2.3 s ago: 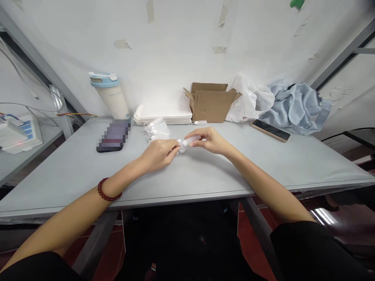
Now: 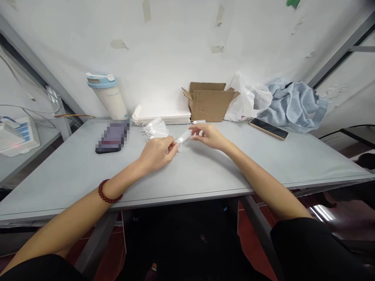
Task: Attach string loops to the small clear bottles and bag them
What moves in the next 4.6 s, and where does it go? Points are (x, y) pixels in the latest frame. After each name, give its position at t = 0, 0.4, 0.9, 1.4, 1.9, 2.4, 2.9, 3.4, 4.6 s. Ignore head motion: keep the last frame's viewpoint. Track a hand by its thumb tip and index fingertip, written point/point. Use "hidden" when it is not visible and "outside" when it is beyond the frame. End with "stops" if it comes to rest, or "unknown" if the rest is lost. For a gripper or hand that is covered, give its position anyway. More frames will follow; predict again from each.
small clear bottle with white cap: (184, 137) (177, 142) (172, 140) hidden hidden hidden hidden hidden hidden
small clear bottle with white cap: (199, 122) (199, 122) (198, 126) (198, 130) (192, 139) (192, 141) (191, 141) (192, 140) (185, 144)
left hand: (175, 146)/(174, 150) (175, 145)/(168, 153) (173, 140)/(165, 150) (174, 141)/(170, 146) (178, 147)/(178, 146) (182, 142)/(180, 149) (183, 142)/(180, 149) (183, 142)/(180, 149) (180, 146)/(178, 150)
right hand: (191, 138)/(188, 131) (199, 130)/(195, 121) (199, 129)/(198, 122) (197, 131)/(197, 133) (190, 135)/(201, 145) (189, 136)/(200, 145) (189, 136)/(199, 146) (189, 135)/(200, 144) (184, 138)/(194, 149)

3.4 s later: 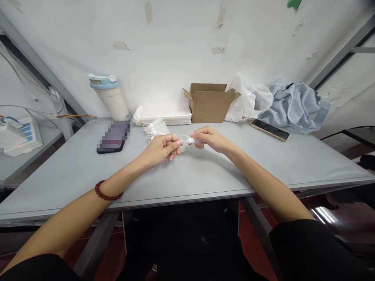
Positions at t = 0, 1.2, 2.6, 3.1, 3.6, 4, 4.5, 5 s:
small clear bottle with white cap: (193, 140) (186, 145) (185, 145) (184, 145) (186, 142) (184, 143) (173, 140) (176, 142)
left hand: (184, 142)/(181, 149) (181, 146)/(179, 150) (181, 147)/(179, 153) (181, 148)/(180, 154) (179, 136)/(179, 146) (182, 143)/(179, 151) (170, 136)/(170, 139) (177, 146)/(173, 148)
right hand: (190, 135)/(201, 145) (185, 138)/(195, 150) (184, 140)/(195, 151) (184, 140)/(195, 151) (185, 134)/(195, 148) (184, 137)/(193, 149) (192, 133)/(192, 135) (190, 138)/(191, 141)

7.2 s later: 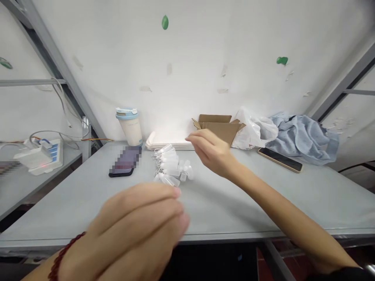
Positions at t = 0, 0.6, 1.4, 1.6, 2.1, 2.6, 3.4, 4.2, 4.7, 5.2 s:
white bubble mailer: (170, 140) (172, 139) (209, 157) (224, 162) (227, 160) (228, 165) (231, 165) (228, 169) (230, 174) (228, 173)
left hand: (166, 253)/(178, 240) (146, 190)/(158, 192) (190, 158)/(190, 161) (207, 161)/(206, 165) (186, 172)/(181, 174) (180, 160)/(179, 166) (188, 179)/(195, 174) (191, 162)/(190, 158) (190, 170)/(190, 175) (192, 174)/(202, 175)
right hand: (201, 149)/(188, 148) (192, 136)/(189, 137) (202, 172)/(203, 147) (205, 173)/(206, 144) (207, 167)/(206, 149) (204, 169)/(204, 153) (207, 164)/(209, 149) (207, 174)/(201, 155) (205, 183)/(199, 159) (203, 182)/(194, 163)

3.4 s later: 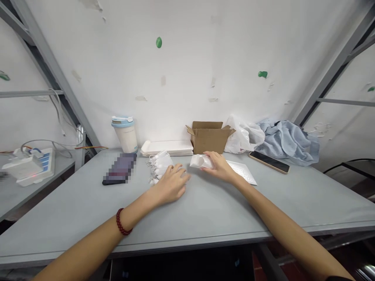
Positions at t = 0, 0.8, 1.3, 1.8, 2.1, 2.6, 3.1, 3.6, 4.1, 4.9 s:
white bubble mailer: (223, 169) (220, 173) (222, 177) (220, 177) (222, 176) (222, 176) (222, 177) (222, 177) (222, 179) (219, 180)
small clear bottle with white cap: hidden hidden hidden hidden (178, 185) (181, 173) (184, 174) hidden hidden hidden
left hand: (182, 184)/(189, 179) (184, 167)/(183, 164) (184, 175)/(184, 180) (186, 179)/(196, 179) (179, 187)/(179, 187) (184, 174)/(187, 172) (183, 181)/(190, 171) (189, 184)/(190, 185) (192, 187)/(194, 196) (191, 188)/(189, 195)
right hand: (201, 168)/(202, 154) (200, 179)/(194, 160) (198, 187)/(192, 164) (196, 187)/(188, 168) (198, 186)/(192, 164) (200, 185)/(192, 163) (199, 186)/(192, 165) (199, 188)/(191, 167) (195, 195)/(184, 174) (193, 199)/(181, 179)

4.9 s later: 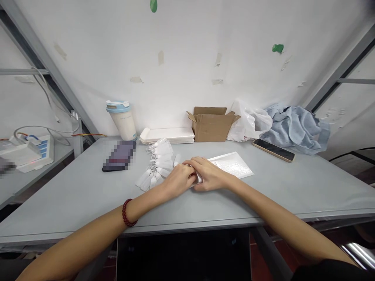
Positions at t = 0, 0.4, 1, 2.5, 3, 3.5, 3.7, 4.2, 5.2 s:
white bubble mailer: (222, 168) (223, 168) (218, 168) (210, 165) (215, 162) (216, 164) (217, 155) (206, 149) (210, 149)
left hand: (192, 176)/(190, 182) (196, 179)/(197, 183) (186, 165)/(188, 168) (184, 153)/(181, 160) (185, 173)/(195, 178) (184, 171)/(187, 173) (187, 164)/(187, 168) (188, 153)/(189, 154) (172, 135)/(172, 136)
right hand: (195, 186)/(182, 166) (196, 185)/(183, 165) (195, 185)/(183, 158) (200, 171)/(186, 159) (198, 170)/(197, 172) (197, 165)/(196, 170) (196, 160)/(194, 157) (201, 156)/(202, 147) (203, 155)/(201, 150)

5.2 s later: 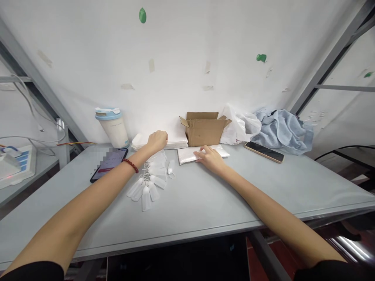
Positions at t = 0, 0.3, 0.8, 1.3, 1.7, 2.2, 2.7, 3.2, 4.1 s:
white bubble mailer: (161, 140) (160, 139) (161, 142) (168, 145) (179, 151) (204, 169) (211, 159) stops
small clear bottle with white cap: (171, 167) (171, 167) (171, 167) (171, 167) (171, 167) (171, 167) (171, 167) (173, 166) (168, 150)
left hand: (165, 141)/(165, 142) (165, 141)/(168, 142) (170, 145)/(171, 147) (167, 150)/(166, 149) (158, 150)/(157, 151) (181, 166)/(174, 172) (171, 161)/(168, 166) (173, 171)/(169, 173) (164, 159)/(163, 166)
right hand: (197, 160)/(195, 154) (197, 160)/(195, 154) (191, 160)/(191, 149) (197, 158)/(189, 152) (195, 160)/(187, 154) (185, 181)/(182, 155) (196, 159)/(195, 146) (195, 163)/(193, 150) (197, 162)/(196, 150)

